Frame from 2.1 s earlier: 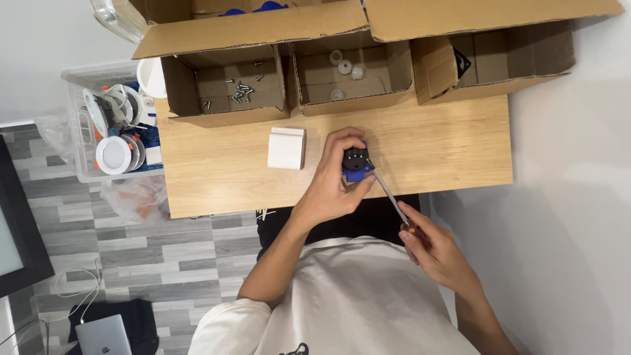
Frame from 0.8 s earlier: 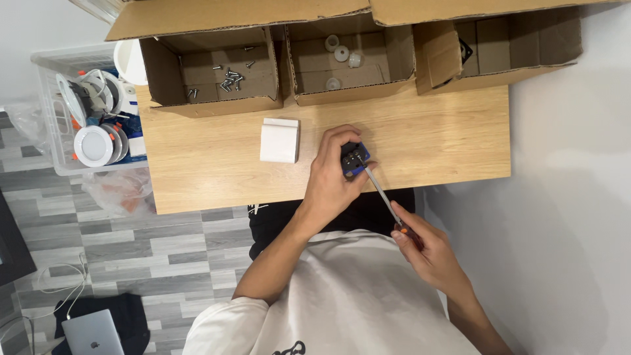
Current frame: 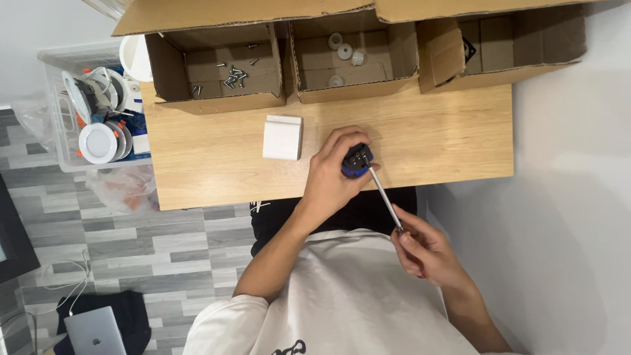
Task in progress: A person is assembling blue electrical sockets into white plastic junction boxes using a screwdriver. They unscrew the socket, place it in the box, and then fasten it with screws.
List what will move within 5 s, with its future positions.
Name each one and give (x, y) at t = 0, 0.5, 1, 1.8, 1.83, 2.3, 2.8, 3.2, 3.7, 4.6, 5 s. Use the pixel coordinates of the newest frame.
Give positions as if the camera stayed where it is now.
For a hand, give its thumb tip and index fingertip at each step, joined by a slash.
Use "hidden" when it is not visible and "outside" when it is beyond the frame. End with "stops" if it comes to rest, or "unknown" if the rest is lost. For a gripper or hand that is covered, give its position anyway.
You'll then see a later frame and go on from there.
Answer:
blue and black electrical socket: (357, 160) (354, 163) (351, 164) (346, 160) (346, 161) (349, 161) (348, 161) (344, 163) (365, 186) (306, 63) (320, 2)
orange-handled screwdriver: (394, 217) (392, 215) (386, 216) (382, 217) (382, 218) (382, 217) (377, 224) (394, 213) (428, 153) (401, 153) (401, 153)
left hand: (381, 171)/(371, 147) (371, 169)/(370, 148) (368, 172)/(366, 155) (365, 168)/(358, 151) (365, 167)/(357, 151) (362, 169)/(362, 150) (364, 168)/(360, 150) (367, 168)/(356, 151) (384, 208)/(381, 161) unknown
right hand: (406, 244)/(396, 215) (400, 243)/(393, 214) (397, 243)/(387, 215) (393, 245)/(383, 217) (393, 246)/(383, 218) (389, 243)/(384, 215) (391, 245)/(376, 220) (406, 241)/(398, 214) (426, 166)/(424, 153) (479, 168)/(504, 86) (314, 104)/outside

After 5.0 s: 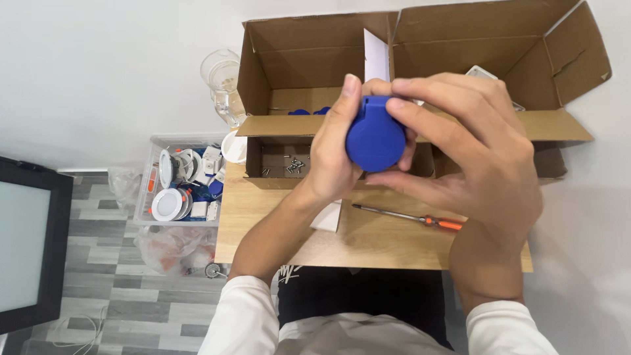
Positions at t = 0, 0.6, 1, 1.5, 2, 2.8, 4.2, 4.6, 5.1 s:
blue and black electrical socket: (375, 136) (397, 133) (412, 129) (404, 130) (385, 143) (399, 140) (377, 140) stops
left hand: (354, 87)/(410, 117) (367, 86)/(421, 127) (388, 88)/(439, 145) (377, 86)/(436, 138) (352, 89)/(410, 136) (354, 100)/(439, 152) (330, 106)/(409, 134) (326, 106)/(414, 132) (324, 105)/(416, 135)
right hand: (366, 179)/(397, 113) (422, 169)/(413, 109) (488, 77)/(495, 124) (479, 107)/(446, 102) (374, 194)/(402, 119) (478, 111)/(445, 87) (374, 188)/(403, 120) (376, 186)/(397, 139) (374, 189)/(394, 149)

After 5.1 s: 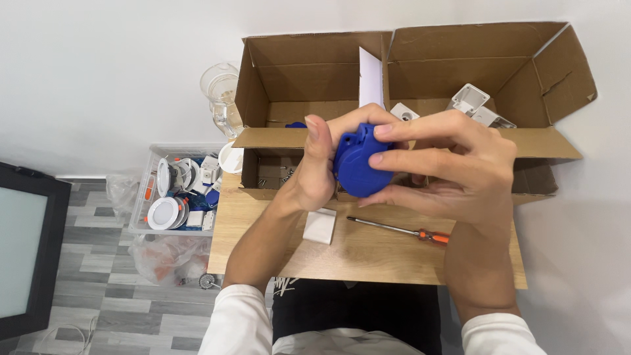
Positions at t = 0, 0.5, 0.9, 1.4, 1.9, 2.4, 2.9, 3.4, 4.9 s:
blue and black electrical socket: (362, 161) (362, 162) (360, 135) (361, 131) (374, 127) (375, 131) (374, 133) stops
left hand: (311, 124)/(402, 153) (315, 126)/(402, 152) (345, 129)/(389, 114) (406, 164)/(381, 102) (390, 178)/(362, 97) (388, 182)/(366, 110) (387, 179)/(363, 110) (369, 173)/(360, 108) (371, 169)/(362, 118)
right hand: (362, 204)/(381, 166) (365, 200)/(381, 169) (363, 174)/(380, 145) (389, 142)/(396, 102) (405, 130)/(412, 105) (407, 131)/(412, 107) (405, 142)/(409, 108) (390, 161)/(408, 122) (377, 170)/(401, 115)

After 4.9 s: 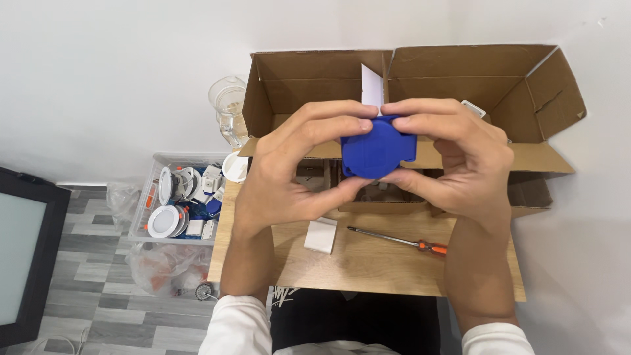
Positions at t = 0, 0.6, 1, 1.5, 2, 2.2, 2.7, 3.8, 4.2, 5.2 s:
blue and black electrical socket: (377, 148) (377, 149) (377, 150) (377, 151) (377, 151) (364, 143) (310, 111) hidden hidden hidden
white plastic junction box: (320, 235) (320, 235) (320, 235) (320, 235) (320, 235) (320, 235) (318, 234) (379, 139) (385, 134) (386, 144)
left hand: (375, 178)/(367, 130) (376, 180)/(368, 129) (378, 182)/(368, 130) (379, 182)/(369, 130) (379, 181)/(369, 130) (366, 168)/(362, 121) (317, 129)/(314, 101) (348, 147)/(355, 90) (372, 170)/(370, 108) (374, 192)/(370, 119)
right hand: (379, 179)/(403, 128) (380, 183)/(402, 130) (381, 183)/(402, 130) (381, 184)/(401, 130) (382, 184)/(401, 129) (377, 183)/(394, 114) (321, 256)/(312, 219) (377, 177)/(404, 102) (397, 192)/(411, 95) (417, 207)/(421, 100)

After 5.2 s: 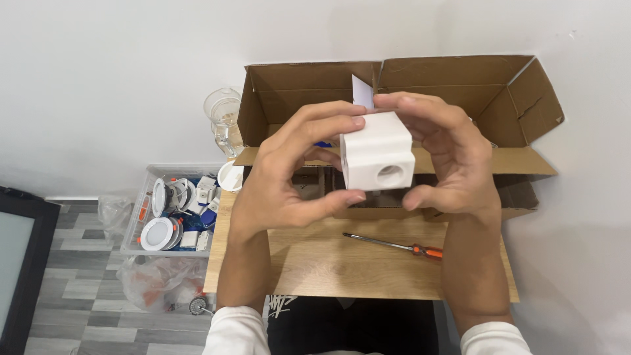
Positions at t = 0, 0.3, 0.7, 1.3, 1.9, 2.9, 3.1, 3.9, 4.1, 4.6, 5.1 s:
white plastic junction box: (377, 151) (380, 154) (371, 154) (376, 155) (374, 158) (369, 156) (369, 154) (375, 153) (378, 155) (369, 139) (383, 125)
left hand: (367, 197)/(362, 129) (370, 203)/(363, 131) (354, 181)/(352, 116) (367, 211)/(356, 124) (358, 197)/(358, 130) (361, 196)/(355, 125) (364, 197)/(354, 129) (364, 196)/(368, 155) (362, 194)/(370, 164) (385, 186)/(360, 113) (359, 154)/(383, 112)
right hand: (409, 211)/(409, 110) (405, 200)/(407, 119) (381, 208)/(405, 127) (390, 201)/(398, 125) (395, 210)/(414, 115) (375, 193)/(404, 133) (383, 203)/(405, 120) (394, 183)/(404, 115) (397, 184)/(402, 110) (376, 168)/(386, 136) (376, 168)/(392, 99)

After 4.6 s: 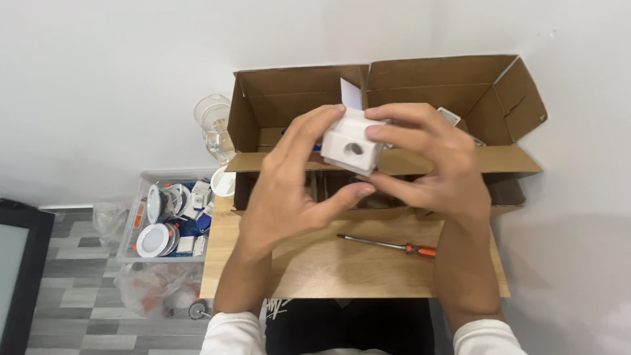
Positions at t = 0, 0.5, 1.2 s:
white plastic junction box: (353, 142) (365, 128) (411, 92)
left hand: (371, 187)/(345, 116) (347, 155)/(367, 114) (367, 150)/(372, 131)
right hand: (363, 169)/(372, 138) (364, 169)/(377, 101) (413, 114)/(414, 112)

